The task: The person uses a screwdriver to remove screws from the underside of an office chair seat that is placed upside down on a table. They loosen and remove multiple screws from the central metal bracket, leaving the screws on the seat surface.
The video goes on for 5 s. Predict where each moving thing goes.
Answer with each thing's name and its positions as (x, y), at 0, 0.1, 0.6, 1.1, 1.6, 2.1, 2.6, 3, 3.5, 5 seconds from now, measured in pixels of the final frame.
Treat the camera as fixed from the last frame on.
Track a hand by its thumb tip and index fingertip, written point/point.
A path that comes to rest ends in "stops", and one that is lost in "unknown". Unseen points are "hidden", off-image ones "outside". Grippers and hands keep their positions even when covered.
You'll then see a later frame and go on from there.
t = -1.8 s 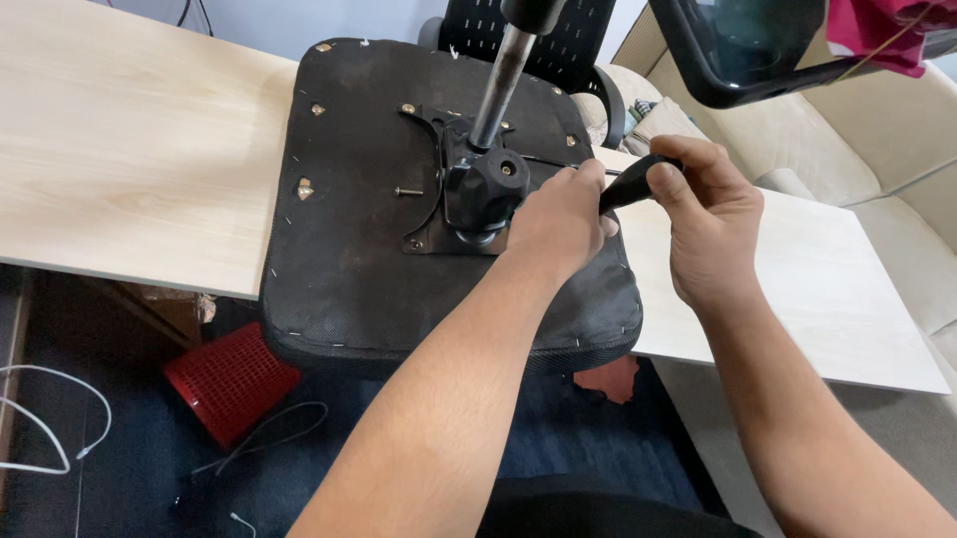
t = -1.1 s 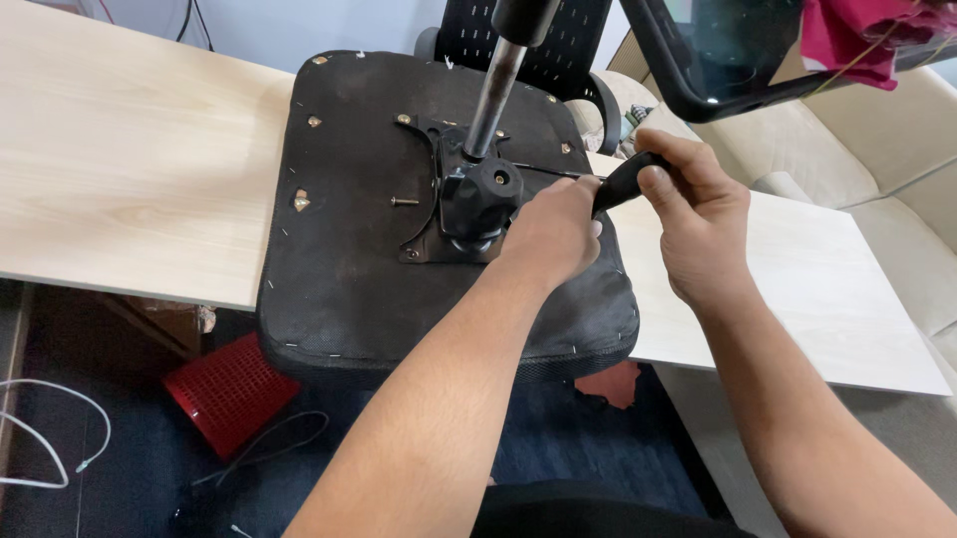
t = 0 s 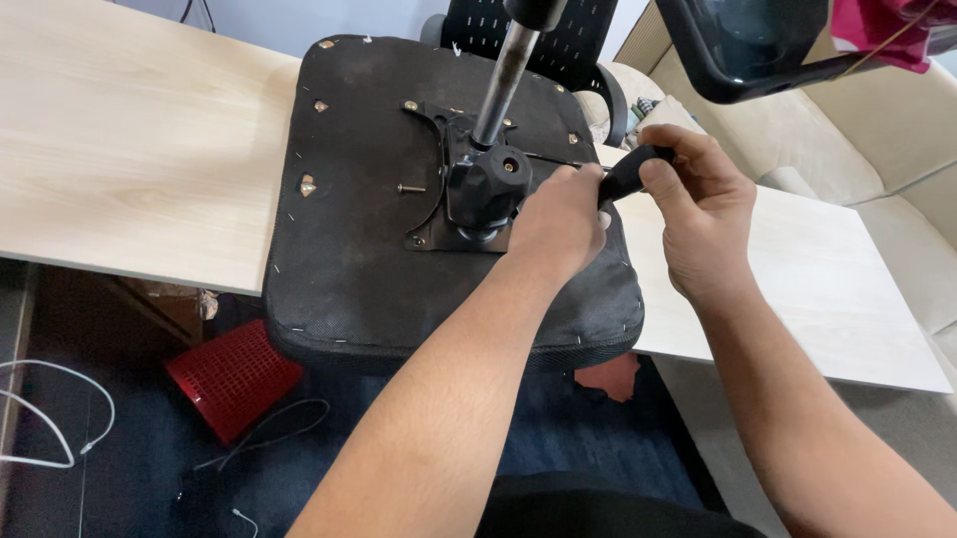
right hand: (644, 166)/(647, 132) (647, 169)/(646, 130) (659, 166)/(661, 122) (655, 164)/(657, 115) (632, 176)/(631, 127) (640, 175)/(637, 129) (647, 173)/(647, 124) stops

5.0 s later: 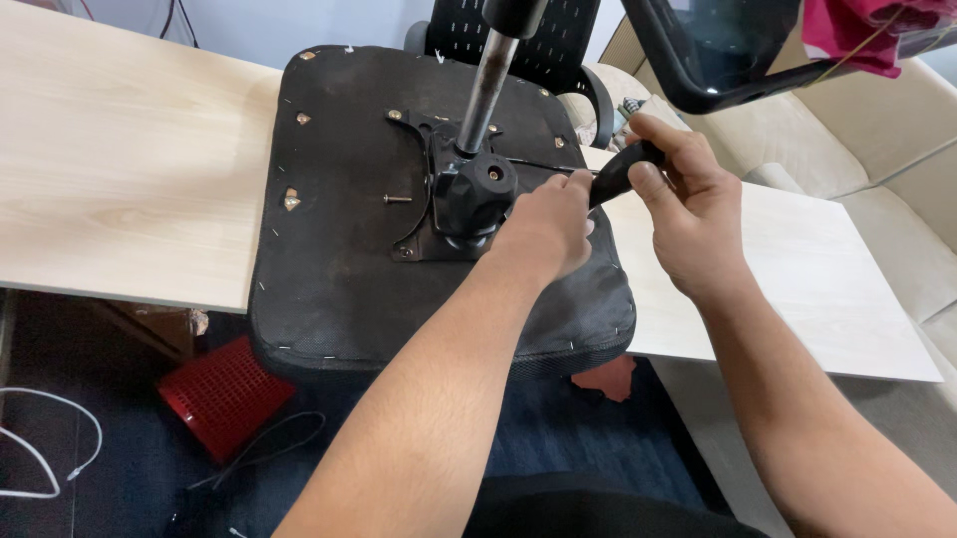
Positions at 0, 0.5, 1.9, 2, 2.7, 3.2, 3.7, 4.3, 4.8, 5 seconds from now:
left hand: (587, 227)/(585, 178) (594, 225)/(582, 193) (598, 224)/(577, 200) (595, 220)/(583, 195) (597, 228)/(579, 199) (596, 223)/(578, 191) (594, 219)/(580, 195) (605, 227)/(572, 200) (603, 227)/(577, 194) (602, 222)/(587, 192)

